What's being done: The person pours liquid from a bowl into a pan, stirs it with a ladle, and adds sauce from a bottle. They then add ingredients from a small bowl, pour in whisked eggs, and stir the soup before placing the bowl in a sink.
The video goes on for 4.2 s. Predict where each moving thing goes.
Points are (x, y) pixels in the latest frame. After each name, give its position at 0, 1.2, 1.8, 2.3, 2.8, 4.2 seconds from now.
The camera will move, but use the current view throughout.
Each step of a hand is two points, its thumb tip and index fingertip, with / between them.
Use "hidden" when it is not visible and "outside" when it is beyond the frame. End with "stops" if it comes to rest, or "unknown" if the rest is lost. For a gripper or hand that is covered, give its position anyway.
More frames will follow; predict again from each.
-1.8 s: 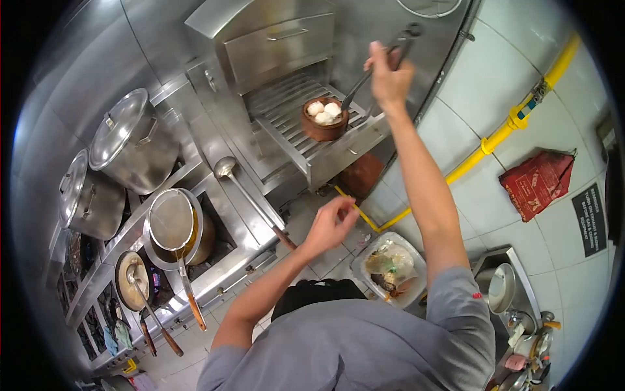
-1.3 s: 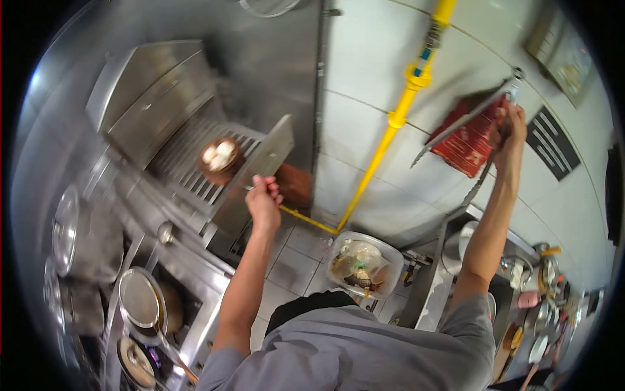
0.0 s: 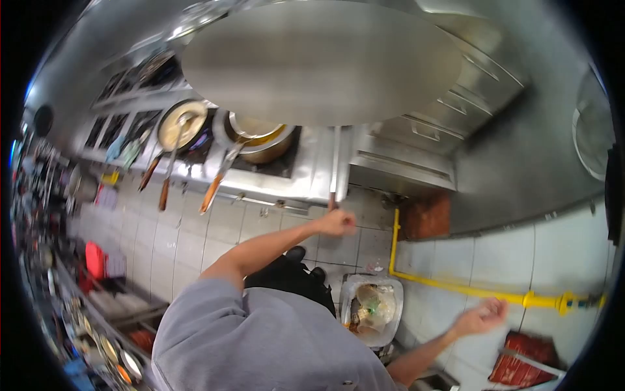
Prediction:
steel ladle with wooden handle: (173, 156) (187, 151) (173, 151) (180, 155) (196, 150) (161, 160)
metal bowl of white liquid: hidden (134, 362) (134, 362) (134, 362) (134, 362) (98, 211)
left hand: (353, 233)/(350, 227) (85, 334)/(84, 338) unknown
right hand: (494, 304)/(505, 302) (171, 164)/(174, 169) (152, 169)/(152, 177) (160, 179)/(159, 187) (180, 173)/(184, 179) (158, 169)/(158, 170)

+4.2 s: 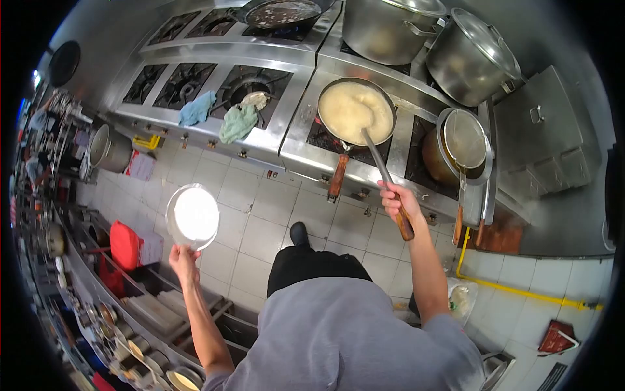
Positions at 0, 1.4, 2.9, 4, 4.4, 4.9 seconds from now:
steel ladle with wooden handle: (382, 168) (390, 156) (385, 150) (388, 150) (389, 154) (396, 159)
metal bowl of white liquid: (192, 216) (321, 65) stops
left hand: (186, 243)/(186, 244) (298, 70)/(293, 74) (298, 64)/(291, 69) (301, 64)/(298, 67) (301, 65)/(297, 69) (301, 66)/(294, 71)
right hand: (390, 184)/(380, 182) (396, 173)/(387, 171) (385, 175)/(379, 174) (390, 171)/(381, 171) (388, 176)/(383, 176) (407, 171)/(392, 175)

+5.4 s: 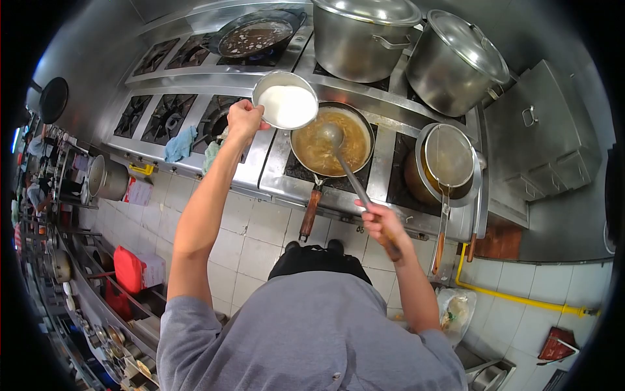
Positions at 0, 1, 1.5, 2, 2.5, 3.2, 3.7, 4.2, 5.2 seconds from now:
steel ladle with wooden handle: (357, 188) (362, 198) (356, 186) (357, 199) (359, 194) (359, 198) (356, 187) (344, 198) (357, 201)
metal bowl of white liquid: (285, 100) (285, 103) (286, 106) (285, 110) (285, 115) (234, 184) (214, 222) (222, 209) (273, 125)
left hand: (262, 108)/(254, 116) (262, 110)/(256, 118) (263, 113)/(256, 121) (263, 116)/(256, 123) (261, 126)/(257, 129) (216, 206)/(211, 210) (203, 244)/(200, 248) (208, 231)/(206, 234) (249, 140)/(243, 143)
right hand: (370, 205)/(358, 205) (375, 209)/(361, 208) (365, 205)/(356, 203) (357, 216)/(353, 213) (374, 205)/(360, 205) (370, 216)/(360, 215) (354, 212)/(354, 207) (356, 229)/(346, 222) (367, 221)/(356, 218)

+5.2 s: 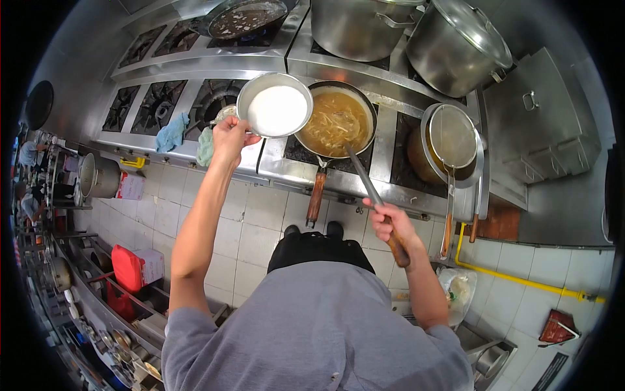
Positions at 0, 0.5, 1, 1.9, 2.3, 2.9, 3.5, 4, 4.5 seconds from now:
steel ladle with wooden handle: (367, 184) (359, 174) (365, 175) (360, 173) (354, 171) (355, 182) (352, 181) (364, 190) (369, 176)
metal bowl of white liquid: (275, 106) (285, 85) (285, 83) (285, 85) (287, 84) (272, 99) (213, 163) (194, 254) (213, 333)
left hand: (249, 123)/(242, 126) (258, 98)/(253, 100) (260, 94)/(257, 98) (261, 93)/(256, 99) (262, 93)/(257, 100) (245, 114)/(239, 117) (192, 188)/(188, 191) (191, 281)/(189, 286) (224, 355)/(225, 358)
right hand: (379, 205)/(366, 202) (371, 194)/(359, 191) (364, 203)/(358, 199) (374, 192)/(361, 189) (364, 195)/(357, 192) (369, 198)/(353, 198) (350, 202)/(345, 198) (372, 209)/(365, 206) (369, 202)/(368, 197)

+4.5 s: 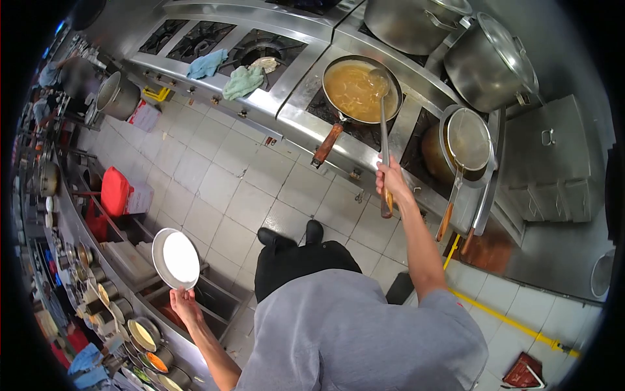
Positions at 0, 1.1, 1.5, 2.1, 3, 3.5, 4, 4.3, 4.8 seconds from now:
steel ladle with wooden handle: (384, 139) (367, 147) (363, 146) (366, 135) (350, 134) (334, 136) (363, 132) (361, 119) (384, 149)
metal bowl of white liquid: (176, 258) (180, 349) (180, 350) (177, 351) (166, 350) stops
squeeze bottle of dark sauce: hidden hidden hidden (98, 322) hidden hidden hidden (97, 250) (215, 94)
left hand: (179, 286)/(178, 289) (195, 361)/(196, 358) (193, 359)/(194, 355) (189, 357)/(189, 356) (120, 331)/(121, 336) (106, 307)/(103, 308) (86, 301)/(82, 304) (86, 240)/(80, 238) (228, 90)/(229, 73)
right hand: (378, 163)/(378, 160) (369, 157)/(361, 157) (368, 149)/(357, 150) (376, 144)/(365, 145) (358, 138)/(350, 140) (334, 149)/(332, 152) (355, 150)/(363, 151) (366, 155)/(375, 140) (396, 199)/(403, 175)

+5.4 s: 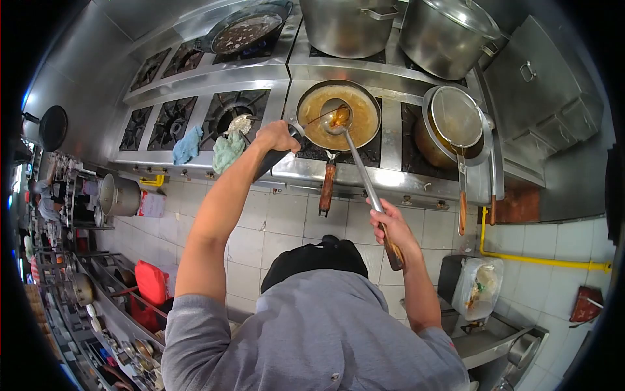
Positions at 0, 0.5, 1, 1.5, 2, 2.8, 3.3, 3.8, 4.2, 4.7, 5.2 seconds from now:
steel ladle with wooden handle: (364, 176) (364, 171) (343, 167) (340, 165) (322, 180) (346, 173) (369, 149) (363, 165) (383, 156) (357, 165) (363, 158)
squeeze bottle of dark sauce: (277, 149) (246, 189) (202, 328) (170, 388) hidden hidden hidden hidden hidden hidden hidden
left hand: (294, 150)/(282, 138) (254, 184)/(240, 172) (188, 323)/(181, 324) (156, 390)/outside outside (173, 367)/(173, 368) (297, 224)/(300, 224) (295, 185)/(307, 188) (305, 184)/(311, 190) (317, 187)/(324, 192) (317, 188)/(324, 193)
right hand: (372, 212)/(368, 202) (370, 189)/(366, 186) (358, 174)/(348, 175) (347, 158)/(339, 160) (319, 172)/(315, 178) (349, 186)/(350, 186) (376, 173)/(380, 157) (400, 203)/(393, 175) (408, 198)/(408, 174) (370, 181)/(359, 179) (376, 190)/(368, 183)

